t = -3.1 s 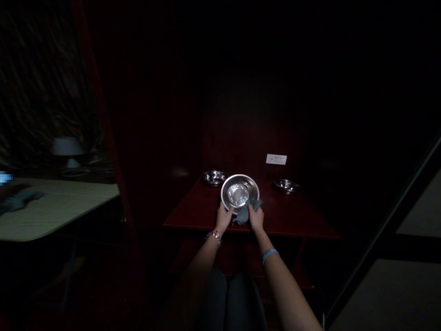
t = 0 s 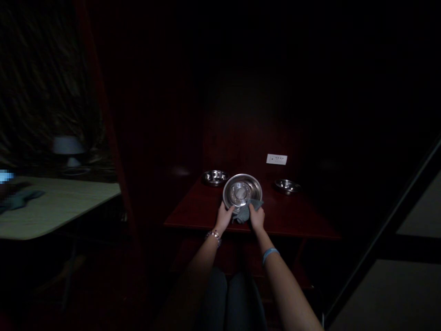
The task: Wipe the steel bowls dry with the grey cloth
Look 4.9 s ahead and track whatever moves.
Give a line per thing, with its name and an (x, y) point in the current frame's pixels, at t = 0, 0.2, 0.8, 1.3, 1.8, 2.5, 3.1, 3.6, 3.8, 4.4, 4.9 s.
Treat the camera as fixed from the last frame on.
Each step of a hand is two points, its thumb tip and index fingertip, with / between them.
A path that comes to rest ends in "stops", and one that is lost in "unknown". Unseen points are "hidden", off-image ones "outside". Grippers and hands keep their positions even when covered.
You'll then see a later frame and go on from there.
left hand: (234, 206)/(232, 198) (232, 204)/(229, 196) (229, 199)/(228, 196) (227, 198)/(228, 196) (235, 202)/(228, 195) (233, 203)/(230, 196) (232, 201)/(231, 200) (231, 202)/(231, 199) (231, 202)/(231, 199) (236, 206)/(232, 199) (236, 206)/(233, 199)

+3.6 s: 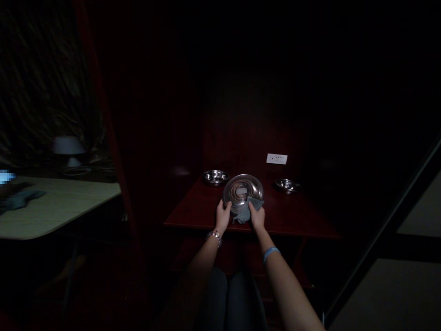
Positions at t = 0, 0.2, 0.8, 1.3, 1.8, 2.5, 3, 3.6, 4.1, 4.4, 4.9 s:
left hand: (231, 202)/(231, 199) (231, 202)/(231, 198) (237, 205)/(233, 198) (236, 206)/(233, 198) (236, 206)/(233, 199) (237, 206)/(233, 198) (236, 206)/(229, 194) (233, 204)/(231, 198) (240, 206)/(235, 197) unknown

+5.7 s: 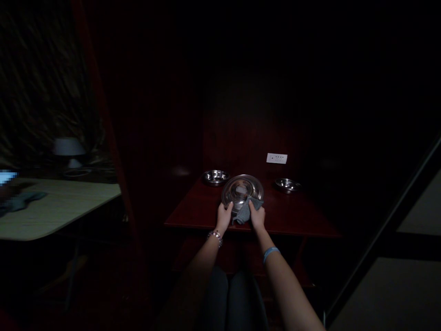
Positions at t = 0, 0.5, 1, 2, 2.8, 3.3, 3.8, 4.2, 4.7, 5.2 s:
steel bowl: (243, 193) (241, 193) (244, 192) (243, 192) (236, 195) (237, 197) (239, 201) (243, 202) stops
grey cloth: (245, 211) (245, 211) (247, 211) (246, 210) (247, 210) (265, 206) (252, 196) (243, 213) (248, 206) (248, 197)
left hand: (233, 203)/(233, 200) (230, 200)/(231, 198) (240, 205)/(237, 197) (238, 207)/(238, 201) (224, 199)/(227, 199) (224, 200)/(226, 197) (229, 203)/(228, 196) (229, 199)/(231, 197) (227, 199)/(232, 199) unknown
right hand: (250, 202)/(249, 203) (249, 202)/(248, 204) (252, 202)/(251, 203) (251, 202)/(250, 203) (252, 201)/(251, 201) (275, 204)/(268, 202) (257, 197)/(263, 191) (246, 220)/(243, 211) (244, 217)/(244, 208) (242, 210)/(242, 195)

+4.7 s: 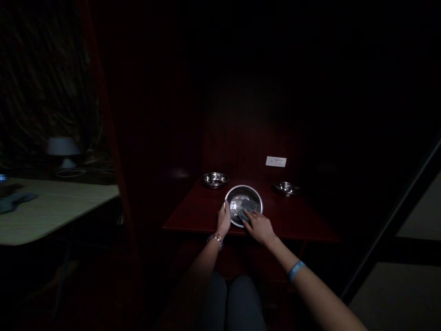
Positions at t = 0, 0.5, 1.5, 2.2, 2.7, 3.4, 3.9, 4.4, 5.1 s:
steel bowl: (244, 206) (244, 206) (244, 207) (244, 206) (242, 204) (245, 196) (244, 209) (240, 212) (239, 210)
grey cloth: (248, 210) (248, 200) (252, 208) (237, 219) (239, 214) (235, 208) (249, 215) (262, 221) (265, 213)
right hand: (244, 221)/(244, 212) (242, 213)/(242, 199) (248, 220)/(246, 210) (236, 235)/(234, 219) (240, 226)/(234, 217) (249, 208)/(245, 205) (256, 205)/(252, 203) (260, 213)/(258, 214) (271, 212)/(267, 213)

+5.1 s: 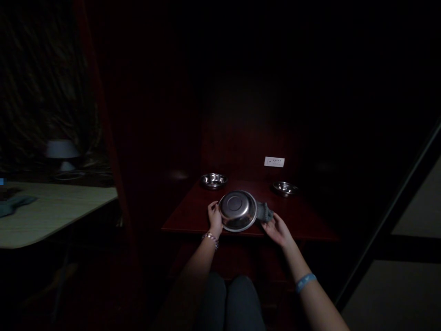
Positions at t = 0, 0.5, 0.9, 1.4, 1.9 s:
steel bowl: (238, 211) (239, 211) (238, 209) (244, 201) (242, 203)
grey cloth: (264, 212) (256, 210) (255, 205) (260, 209) (260, 207)
left hand: (217, 204)/(217, 203) (218, 205)/(219, 203) (218, 203)/(219, 204) (234, 202)/(229, 196) (228, 202)/(228, 198)
right hand: (270, 212)/(265, 213) (255, 206)/(250, 206) (255, 202)/(249, 203) (259, 204)/(253, 200) (259, 203)/(252, 200)

